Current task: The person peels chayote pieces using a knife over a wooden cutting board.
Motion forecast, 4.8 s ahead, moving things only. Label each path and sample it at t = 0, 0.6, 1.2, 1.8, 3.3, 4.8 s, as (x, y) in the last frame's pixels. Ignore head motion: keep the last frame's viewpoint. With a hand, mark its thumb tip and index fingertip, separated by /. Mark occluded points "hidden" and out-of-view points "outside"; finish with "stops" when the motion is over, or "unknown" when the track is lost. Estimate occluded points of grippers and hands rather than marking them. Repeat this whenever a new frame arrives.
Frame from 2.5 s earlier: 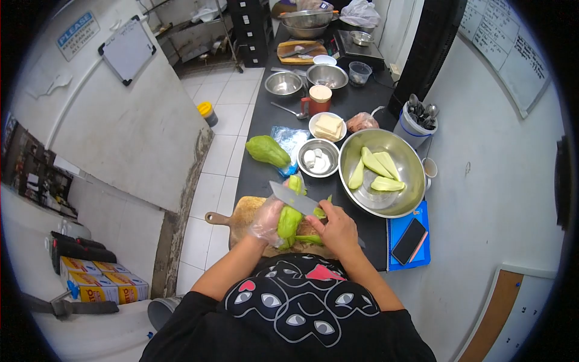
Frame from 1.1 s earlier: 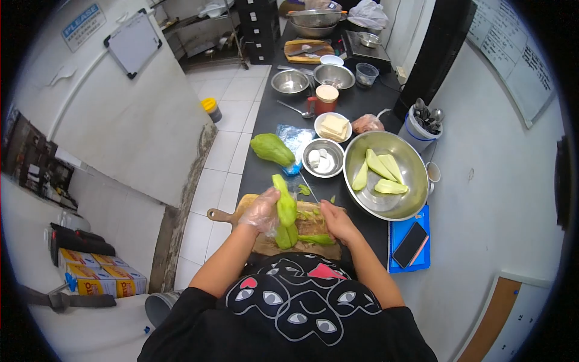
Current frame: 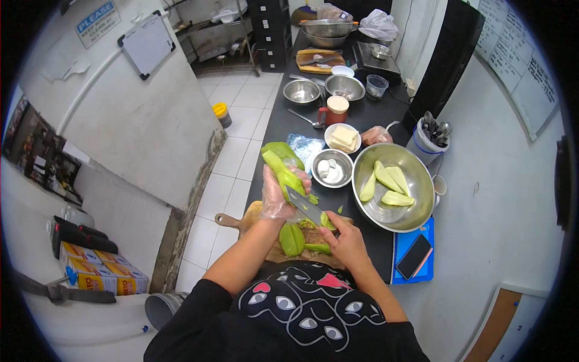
chayote wedge: (283, 174) (279, 176) (282, 178) (287, 183) (302, 212) (299, 201)
left hand: (266, 161)/(296, 167) (256, 162)/(292, 172) (256, 169)/(288, 169) (282, 184)/(293, 180) (291, 202)/(301, 202) (289, 193)/(300, 196)
right hand: (320, 230)/(328, 213) (317, 229)/(325, 210) (314, 229)/(323, 211) (313, 230)/(321, 203) (323, 228)/(325, 214) (317, 236)/(318, 217)

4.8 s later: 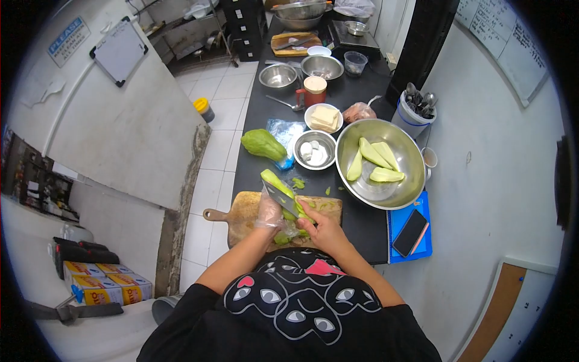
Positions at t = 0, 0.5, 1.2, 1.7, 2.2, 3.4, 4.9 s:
kitchen knife: (287, 203) (286, 204) (303, 193) (319, 188) (309, 183) (292, 198) (296, 204)
chayote wedge: (280, 187) (283, 189) (295, 201) (285, 191) (304, 228) (274, 181) (268, 178)
left hand: (269, 180)/(281, 183) (271, 181)/(284, 185) (281, 184)/(295, 186) (280, 189)/(283, 180) (286, 197)/(309, 201) (253, 169)/(276, 171) (251, 167)/(276, 169)
right hand: (301, 222)/(301, 202) (299, 223)/(300, 202) (308, 210)/(310, 191) (311, 200)/(309, 197) (296, 206)/(300, 196) (304, 216)/(312, 202) (307, 220)/(315, 208)

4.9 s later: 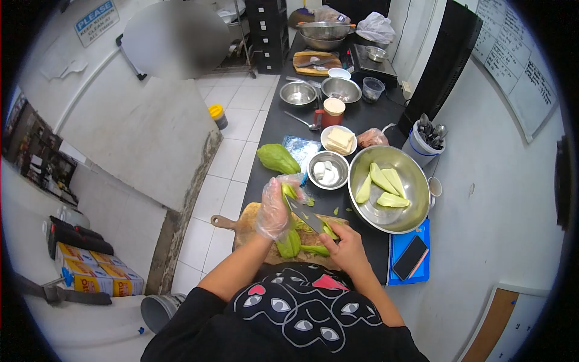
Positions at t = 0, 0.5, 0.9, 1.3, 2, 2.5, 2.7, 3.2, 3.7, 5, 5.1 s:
kitchen knife: (311, 220) (320, 214) (322, 224) (320, 233) (320, 226) (310, 223) (308, 223) (313, 222) (306, 224) (295, 219) (295, 218)
chayote wedge: (289, 193) (291, 197) (307, 207) (303, 217) (300, 229) (302, 211) (300, 207) (300, 211) (295, 227) (273, 196) (274, 196)
left hand: (274, 180)/(297, 184) (289, 190)/(295, 187) (301, 198)/(311, 202) (299, 210)/(300, 212) (296, 204)/(310, 219) (293, 181)/(306, 189) (289, 183)/(303, 189) (287, 183)/(299, 191) (274, 189)/(286, 193) (248, 180)/(274, 180) (247, 180)/(276, 180)
right hand: (320, 236)/(328, 225) (326, 232)/(336, 220) (330, 240)/(337, 235) (327, 246)/(331, 250) (324, 233)/(321, 240) (315, 238)/(320, 235) (315, 238)/(321, 232) (321, 241)/(327, 227) (321, 249)/(321, 222) (316, 245)/(313, 226) (315, 245)/(312, 226)

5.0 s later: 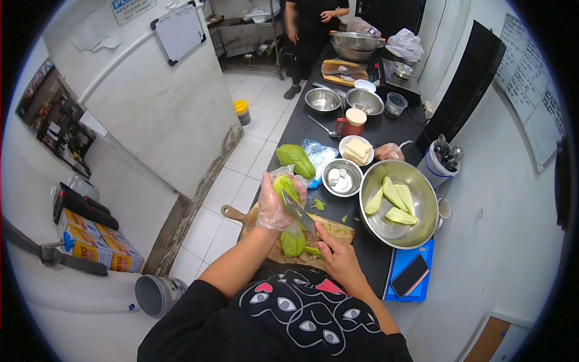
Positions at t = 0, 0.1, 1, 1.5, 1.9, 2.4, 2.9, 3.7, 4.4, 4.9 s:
kitchen knife: (303, 216) (303, 216) (307, 217) (312, 210) (309, 214) (305, 211) (306, 211) (311, 222) (314, 229) (315, 232)
chayote wedge: (286, 192) (286, 191) (289, 190) (296, 193) (289, 188) (290, 185) (291, 188) (298, 207) (304, 226) (308, 237)
left hand: (264, 172)/(289, 177) (264, 173)/(291, 176) (259, 174)/(290, 176) (270, 165)/(299, 175) (261, 168)/(287, 169) (255, 167)/(283, 169) (259, 173)/(291, 176) (282, 172)/(298, 186) (285, 201)/(301, 204) (292, 205)/(309, 210)
right hand: (320, 244)/(319, 225) (319, 244)/(319, 226) (319, 242)/(320, 223) (324, 237)/(327, 218) (324, 239)/(323, 221) (319, 240)/(322, 217) (318, 238)/(322, 216) (325, 240)/(326, 223) (325, 247)/(321, 240) (326, 248)/(326, 240)

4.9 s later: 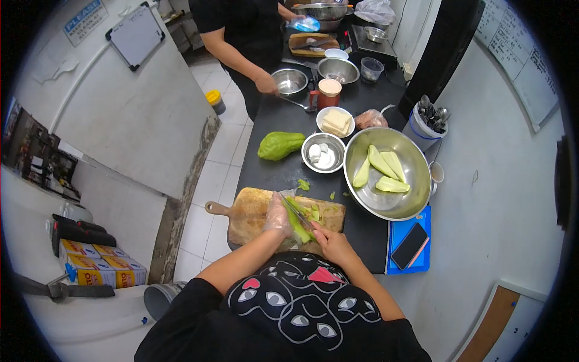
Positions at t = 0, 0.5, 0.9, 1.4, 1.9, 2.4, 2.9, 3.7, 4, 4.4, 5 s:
kitchen knife: (301, 217) (313, 214) (308, 211) (312, 188) (314, 185) (313, 180) (322, 181) (306, 165) (310, 206) (298, 230) (301, 226)
chayote wedge: (296, 222) (301, 230) (287, 205) (295, 201) (296, 213) (282, 196) (297, 186) (301, 211) (281, 193) (278, 190) (286, 198)
left hand: (273, 192)/(292, 194) (293, 200)/(303, 208) (265, 180)/(285, 186) (266, 180)/(288, 179) (272, 182)/(298, 192) (274, 183)/(289, 171) (288, 178)/(297, 163) (287, 177)/(308, 179) (260, 158)/(280, 157) (256, 159)/(279, 164) (270, 170)/(286, 179)
right hand: (314, 233)/(314, 224) (321, 226)/(320, 222) (319, 228)/(322, 218) (307, 223)/(322, 192) (319, 220)/(307, 198) (326, 208)/(330, 186) (306, 219)/(315, 198) (324, 193)/(329, 171) (322, 232)/(327, 213) (315, 246)/(322, 225) (317, 241)/(325, 221)

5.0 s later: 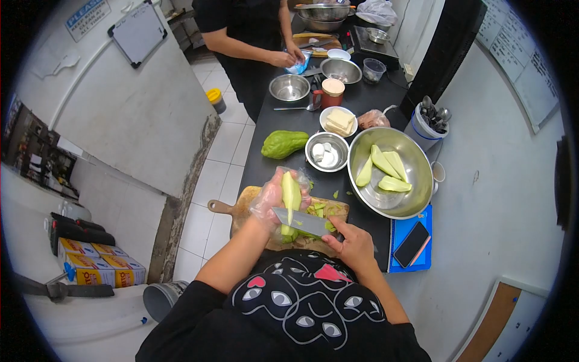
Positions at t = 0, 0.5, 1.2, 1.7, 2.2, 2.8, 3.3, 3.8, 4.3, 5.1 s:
kitchen knife: (308, 224) (311, 229) (312, 224) (313, 214) (323, 211) (336, 224) (341, 229) (357, 232) (357, 224) (332, 181)
chayote wedge: (290, 196) (292, 207) (291, 221) (296, 224) (289, 221) (309, 201) (374, 180) stops
unpeeled chayote wedge: (308, 235) (308, 235) (308, 235) (308, 235) (308, 235) (308, 235) (308, 235) (308, 235) (350, 232) (347, 219)
left hand: (277, 168)/(293, 176) (285, 171)/(297, 180) (292, 183)/(300, 195) (291, 191)/(303, 196) (282, 191)/(298, 197) (327, 179)/(331, 184) (338, 211)/(350, 197) (308, 207)/(316, 202) (315, 239)/(315, 227) (293, 178)/(319, 180)
right hand: (324, 238)/(332, 219) (327, 243)/(334, 225) (326, 239)/(332, 227) (327, 229)/(329, 225) (331, 223)/(332, 229) (338, 235)/(343, 235) (344, 246)/(359, 214) (369, 254)/(376, 221) (355, 246)/(365, 227) (320, 199)/(329, 176)

